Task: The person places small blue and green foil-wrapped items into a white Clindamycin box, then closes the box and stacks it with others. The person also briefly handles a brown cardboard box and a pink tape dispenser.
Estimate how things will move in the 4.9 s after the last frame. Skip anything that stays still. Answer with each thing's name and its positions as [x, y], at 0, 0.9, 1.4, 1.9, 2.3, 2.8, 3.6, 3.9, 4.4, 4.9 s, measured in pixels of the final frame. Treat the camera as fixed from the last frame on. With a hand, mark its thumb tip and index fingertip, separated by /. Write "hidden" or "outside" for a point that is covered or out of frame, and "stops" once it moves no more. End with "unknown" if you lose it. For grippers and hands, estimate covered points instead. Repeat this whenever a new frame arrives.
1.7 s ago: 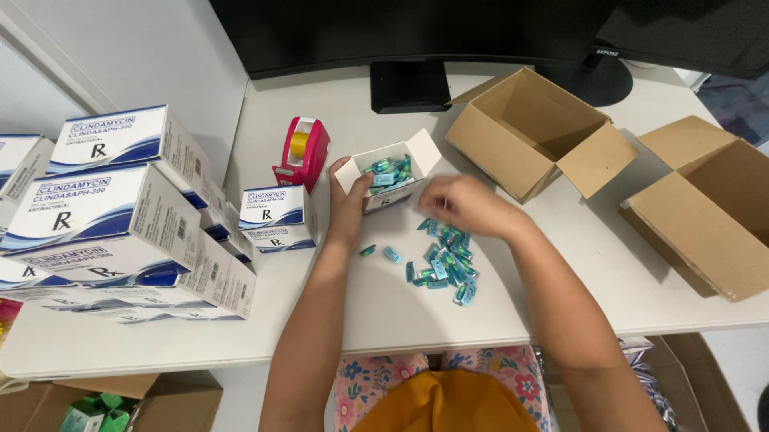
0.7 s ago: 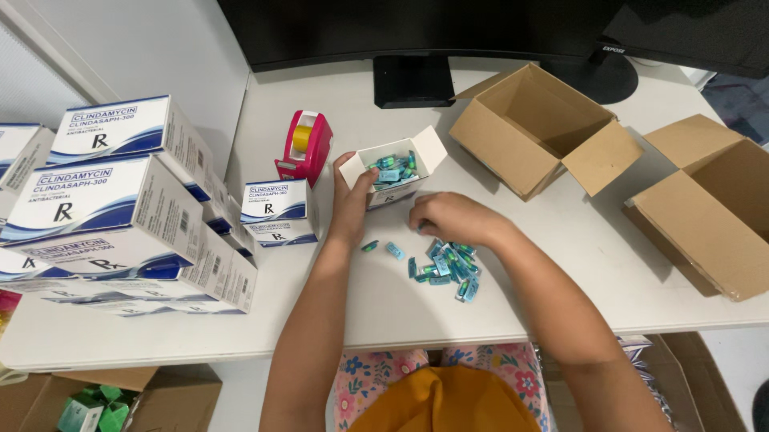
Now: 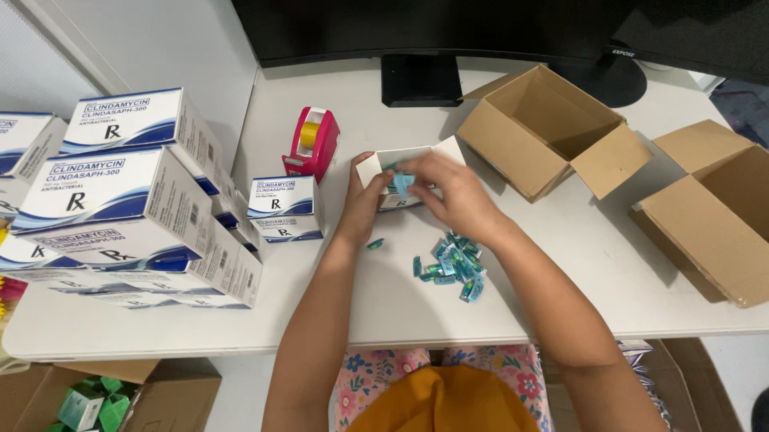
right hand: [415, 197]/[407, 181] [445, 211]/[436, 204] [456, 227]/[449, 222] [451, 225]/[444, 221] [453, 226]/[441, 218] [435, 158]/[433, 145] [428, 241]/[419, 226] [427, 188]/[424, 169] [417, 214]/[412, 204] [448, 251]/[442, 245]

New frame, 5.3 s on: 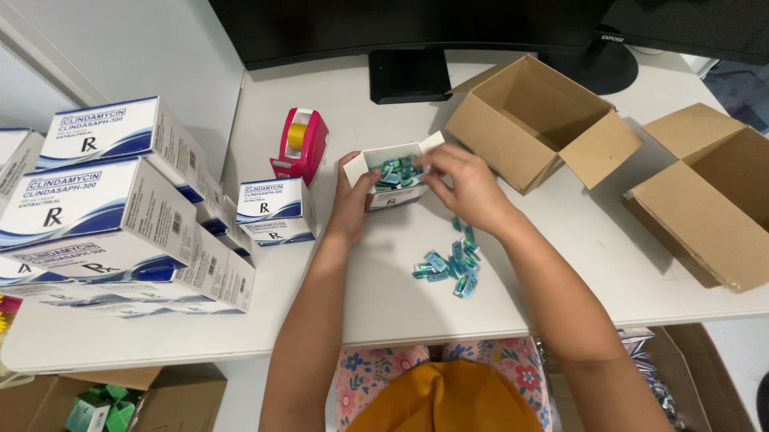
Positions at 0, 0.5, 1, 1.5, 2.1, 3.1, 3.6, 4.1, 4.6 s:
right hand: [424, 181]/[417, 164] [433, 255]/[423, 241] [434, 200]/[431, 194] [426, 182]/[425, 168] [453, 227]/[450, 220] [430, 187]/[429, 177] [444, 153]/[455, 146] [447, 151]/[457, 146] [453, 153]/[452, 150]

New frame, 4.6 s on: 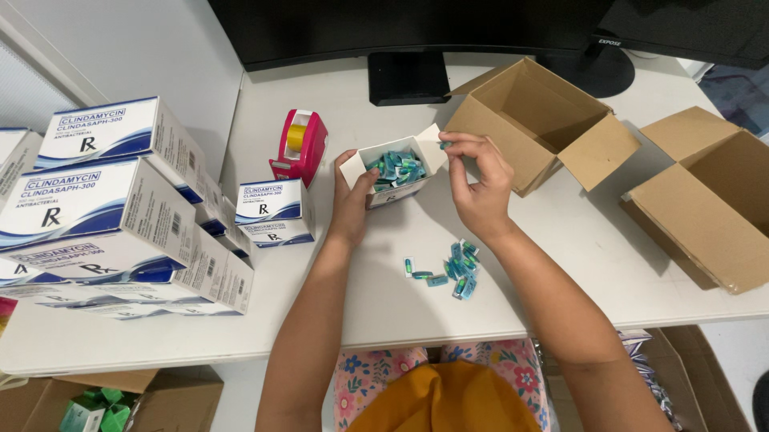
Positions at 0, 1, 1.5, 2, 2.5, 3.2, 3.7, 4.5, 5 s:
blue-green foil packet: [408, 266] [408, 266] [404, 215] [432, 152] hidden hidden hidden hidden hidden
left hand: [375, 171]/[359, 152] [376, 170]/[357, 150] [375, 170]/[358, 150] [383, 173]/[368, 152] [371, 167]/[353, 150] [377, 169]/[362, 151] [377, 171]/[363, 153] [351, 158]/[350, 144] [364, 163]/[357, 148]
right hand: [453, 153]/[452, 150] [424, 170]/[424, 164] [416, 216]/[410, 207] [435, 158]/[442, 150] [427, 268]/[418, 249] [435, 278]/[430, 269] [450, 227]/[446, 221] [448, 223]/[436, 214] [445, 196]/[441, 191]

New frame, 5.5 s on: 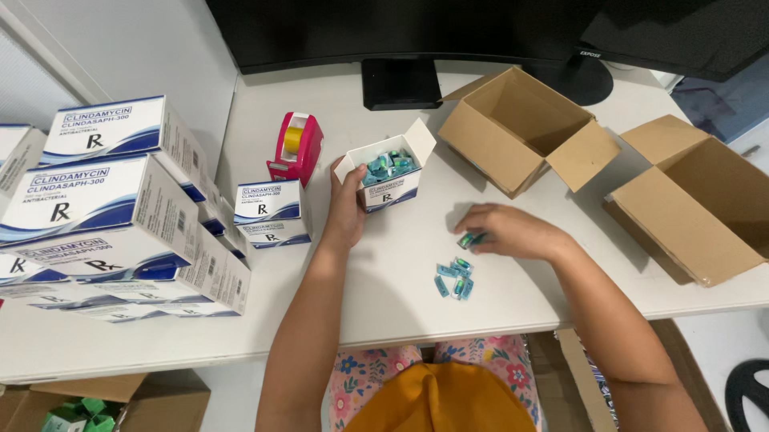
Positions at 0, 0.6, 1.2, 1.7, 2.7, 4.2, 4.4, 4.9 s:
bunch of blue-green foil packets: [455, 277] [455, 277] [455, 277] [455, 277] [455, 277] [436, 231] [410, 167] hidden
right hand: [476, 251]/[458, 233] [406, 156]/[402, 143] [439, 258]/[435, 254] [454, 252]/[450, 241] [400, 247]/[393, 245] [437, 241]/[426, 230] [412, 175]/[402, 154] [415, 142]/[414, 124]

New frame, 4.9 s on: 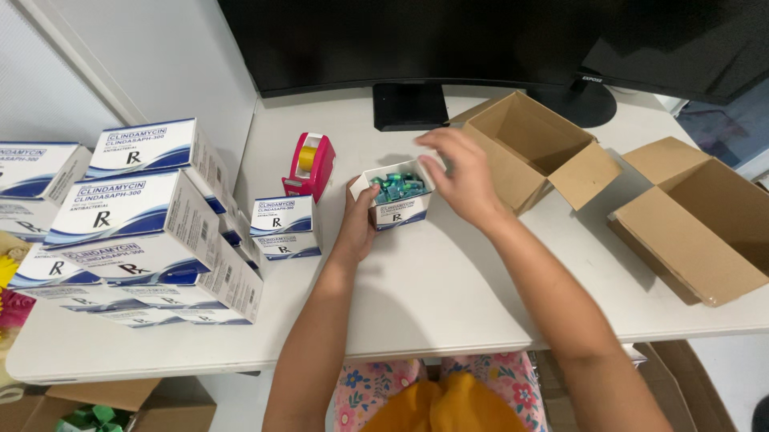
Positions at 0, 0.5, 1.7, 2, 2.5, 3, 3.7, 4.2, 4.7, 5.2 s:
white Clindamycin box: [398, 197] [395, 195] [403, 207] [405, 203] [400, 195] [403, 189] [404, 188] [406, 180] [410, 177] [409, 173]
pink tape dispenser: [310, 166] [310, 166] [310, 166] [310, 166] [310, 166] [293, 166] [297, 164] [315, 151] [317, 150] [308, 154]
left hand: [375, 186]/[368, 173] [375, 186]/[362, 168] [373, 191]/[384, 178] [381, 197]/[394, 185] [396, 212]/[395, 195] [402, 205]/[405, 185] [402, 215]/[400, 185] [404, 210]/[398, 177] stops
right hand: [423, 159]/[422, 143] [424, 178]/[416, 168] [434, 189]/[414, 175] [419, 189]/[411, 185] [417, 202]/[413, 196] [287, 175]/[311, 185] [296, 178]/[295, 175] [321, 149]/[323, 152] stops

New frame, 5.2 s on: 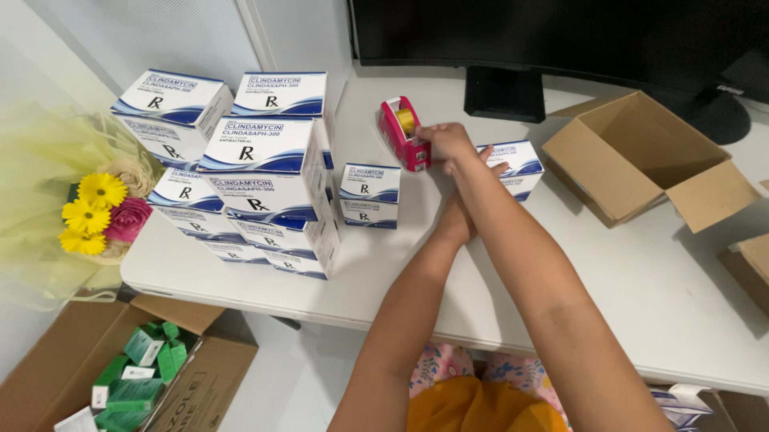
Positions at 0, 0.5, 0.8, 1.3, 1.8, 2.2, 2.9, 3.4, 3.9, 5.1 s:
white Clindamycin box: [513, 168] [511, 168] [511, 167] [509, 167] [516, 164] [510, 180] [514, 185] [525, 183] [524, 182] [518, 185]
left hand: [500, 198]/[504, 165] [503, 195]/[499, 161] [499, 198]/[501, 164] [496, 197]/[502, 165] [508, 194]/[513, 161] [507, 196]/[510, 163] [502, 205]/[509, 177] [525, 201]/[515, 201] [528, 203]/[518, 199] [510, 207]/[515, 172]
right hand: [419, 125]/[420, 132] [418, 135]/[436, 112] [420, 133]/[440, 109] [425, 144]/[439, 127] [428, 148]/[437, 138] [422, 164]/[431, 154] [540, 182]/[543, 168] [543, 189]/[546, 173] [531, 207]/[534, 201] [549, 195]/[557, 192]

